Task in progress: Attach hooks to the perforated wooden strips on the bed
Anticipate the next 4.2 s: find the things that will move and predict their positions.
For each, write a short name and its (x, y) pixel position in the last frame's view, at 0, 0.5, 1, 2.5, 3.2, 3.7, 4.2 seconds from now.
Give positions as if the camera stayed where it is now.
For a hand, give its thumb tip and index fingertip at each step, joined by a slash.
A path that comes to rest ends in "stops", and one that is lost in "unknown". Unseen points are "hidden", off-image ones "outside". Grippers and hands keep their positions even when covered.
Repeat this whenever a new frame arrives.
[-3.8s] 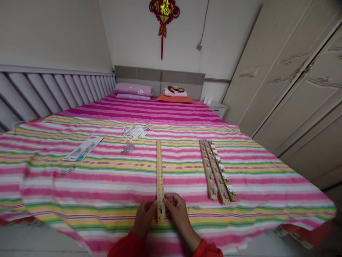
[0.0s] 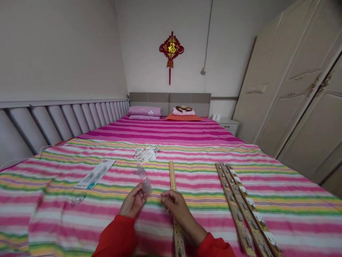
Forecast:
clear adhesive hook: (147, 188) (150, 189) (151, 191) (155, 188) (155, 194) (157, 195) (167, 188)
left hand: (143, 187)/(143, 183) (148, 191)/(147, 188) (150, 193)/(149, 190) (156, 194)/(151, 188) (155, 198)/(152, 188) (153, 198)/(149, 189) (150, 192)/(145, 186)
right hand: (161, 197)/(162, 198) (150, 192)/(153, 194) (155, 192)/(156, 195) (159, 187)/(160, 191) (158, 192)/(159, 196) (160, 193)/(157, 198) (168, 189)/(171, 193)

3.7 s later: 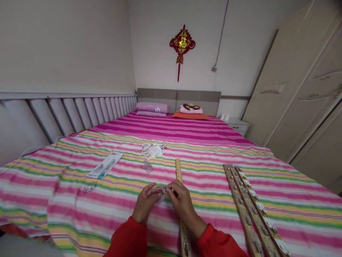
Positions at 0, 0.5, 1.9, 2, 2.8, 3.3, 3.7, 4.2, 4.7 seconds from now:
clear adhesive hook: (165, 190) (175, 184) (184, 206) (184, 207) (183, 216) stops
left hand: (161, 193)/(156, 184) (157, 186)/(152, 180) (184, 206)/(181, 205) (184, 207)/(180, 207) (182, 213)/(179, 212) (182, 214)/(178, 211) (183, 217)/(183, 209) (182, 219)/(183, 207) (175, 213)/(174, 201)
right hand: (168, 189)/(165, 193) (177, 186)/(178, 189) (190, 204)/(189, 206) (189, 205)/(188, 208) (187, 212)/(189, 216) (186, 213)/(188, 216) (188, 216)/(183, 208) (188, 219)/(181, 206) (189, 215)/(185, 202)

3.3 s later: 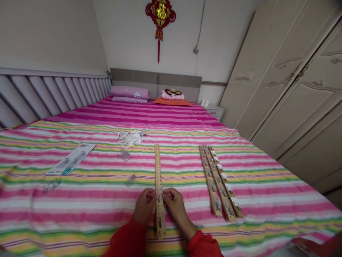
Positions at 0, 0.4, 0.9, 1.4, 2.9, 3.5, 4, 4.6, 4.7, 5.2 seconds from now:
clear adhesive hook: (131, 180) (131, 180) (131, 180) (131, 180) (157, 182) (161, 179) (159, 174) (159, 180) stops
left hand: (158, 194)/(155, 192) (158, 197)/(159, 190) (159, 198)/(160, 188) (151, 195)/(151, 185) (152, 187)/(157, 179) (159, 173)/(158, 166) (160, 174)/(156, 172) (157, 179)/(156, 177) stops
right hand: (161, 193)/(164, 195) (163, 195)/(159, 189) (164, 198)/(158, 187) (164, 194)/(162, 184) (163, 177)/(161, 177) (163, 178)/(162, 176) (163, 176)/(165, 174) (161, 179)/(164, 178) stops

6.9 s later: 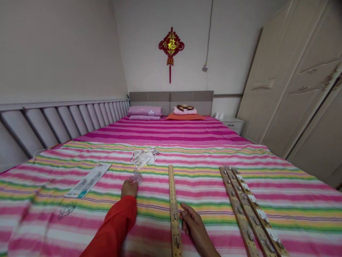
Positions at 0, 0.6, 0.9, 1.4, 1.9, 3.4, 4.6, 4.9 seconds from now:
clear adhesive hook: hidden (158, 191) (166, 192) (177, 203) (176, 200) (174, 196) stops
right hand: (183, 211)/(180, 206) (182, 208)/(180, 203) (177, 197)/(174, 194) (178, 196)/(175, 196) (178, 194)/(176, 189) (176, 192)/(177, 191) (176, 198)/(173, 191) (178, 198)/(177, 190)

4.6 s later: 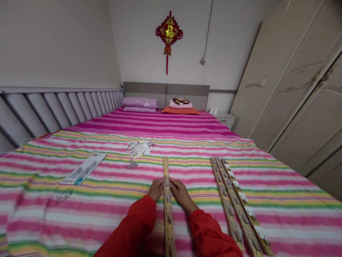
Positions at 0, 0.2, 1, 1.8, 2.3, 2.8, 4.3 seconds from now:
clear adhesive hook: hidden hidden (131, 164) (146, 170) (163, 172) (169, 178) (167, 171)
left hand: (169, 183)/(169, 179) (155, 177)/(155, 173) (130, 166)/(128, 166) (150, 176)/(150, 171) (164, 178)/(164, 175) (165, 176)/(164, 173) (165, 169)/(163, 169)
right hand: (170, 184)/(167, 178) (172, 183)/(171, 177) (174, 180)/(172, 179) (174, 180)/(172, 179) (167, 180)/(168, 178) (175, 170)/(175, 174) (169, 170)/(167, 166)

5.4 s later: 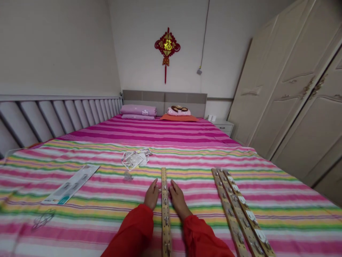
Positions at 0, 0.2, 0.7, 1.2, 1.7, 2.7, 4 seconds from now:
clear adhesive hook: (128, 176) (128, 176) (128, 175) (119, 177) (130, 179) (162, 199) (165, 196)
left hand: (161, 185)/(160, 180) (142, 178)/(142, 175) (123, 179)/(130, 173) (116, 176)/(117, 176) (132, 184)/(131, 177) (152, 206)/(160, 204) (157, 204)/(161, 198)
right hand: (169, 184)/(168, 179) (170, 186)/(169, 181) (170, 186)/(168, 184) (169, 186)/(168, 185) (170, 186)/(169, 185) (170, 204)/(167, 195) (170, 195)/(170, 195)

